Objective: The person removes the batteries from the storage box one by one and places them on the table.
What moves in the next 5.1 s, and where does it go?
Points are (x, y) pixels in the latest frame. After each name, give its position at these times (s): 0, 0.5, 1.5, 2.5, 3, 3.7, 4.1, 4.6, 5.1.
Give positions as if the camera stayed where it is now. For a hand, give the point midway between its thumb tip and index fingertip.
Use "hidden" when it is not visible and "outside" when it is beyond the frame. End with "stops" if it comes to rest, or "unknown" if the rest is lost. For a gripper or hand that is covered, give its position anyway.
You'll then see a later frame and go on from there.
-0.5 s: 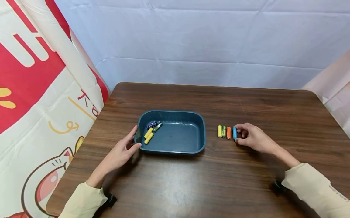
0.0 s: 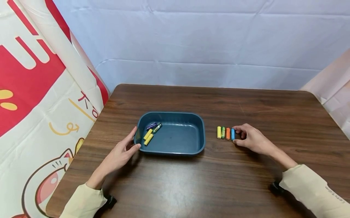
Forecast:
yellow battery: (148, 139) (148, 139) (148, 139) (148, 140) (148, 144) (144, 145) stops
right hand: (237, 135) (237, 135) (167, 130) (157, 141) (154, 142) (152, 144) (150, 145) (145, 148) (145, 147)

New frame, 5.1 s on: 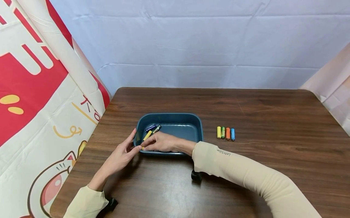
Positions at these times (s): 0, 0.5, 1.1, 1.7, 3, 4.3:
yellow battery: (143, 148) (144, 148) (152, 135) (198, 118) (239, 134) (238, 134)
right hand: (146, 149) (146, 148) (155, 133) (201, 116) (242, 132) (244, 134)

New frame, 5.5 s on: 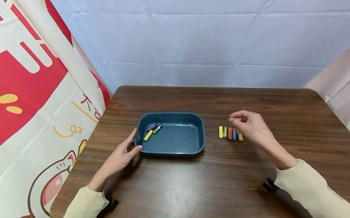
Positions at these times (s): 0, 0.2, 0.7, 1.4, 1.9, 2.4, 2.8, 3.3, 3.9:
dark green battery: (157, 129) (157, 129) (157, 129) (156, 131) (154, 133) (154, 130) (154, 130) (154, 127) (173, 118)
right hand: (232, 119) (205, 118) (168, 127) (164, 129) (158, 133) (155, 133) (156, 132) (157, 128) (175, 119)

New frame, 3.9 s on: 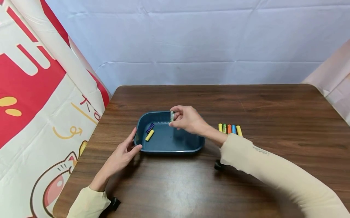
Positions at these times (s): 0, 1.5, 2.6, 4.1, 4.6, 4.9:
dark green battery: (172, 116) (249, 126) (244, 131) stops
right hand: (174, 118) (251, 126) (247, 131) (244, 123) (173, 129) (161, 135)

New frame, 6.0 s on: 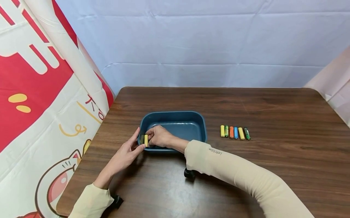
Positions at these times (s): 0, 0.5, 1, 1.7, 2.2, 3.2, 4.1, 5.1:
yellow battery: (147, 140) (146, 141) (146, 141) (150, 134) (171, 126) (245, 117) (253, 133) (252, 133)
right hand: (151, 141) (150, 141) (150, 142) (154, 135) (175, 127) (249, 120) (257, 133) (258, 134)

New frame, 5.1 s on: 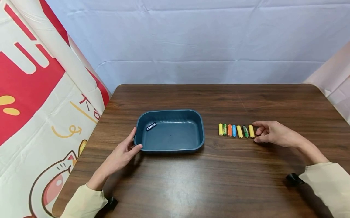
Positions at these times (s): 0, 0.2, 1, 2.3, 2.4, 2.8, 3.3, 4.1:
dark navy battery: (151, 127) (151, 127) (151, 127) (150, 127) (150, 126) (147, 128) (144, 132) (142, 134)
right hand: (256, 132) (257, 130) (202, 114) (159, 126) (159, 125) (155, 126) (149, 132) (146, 135)

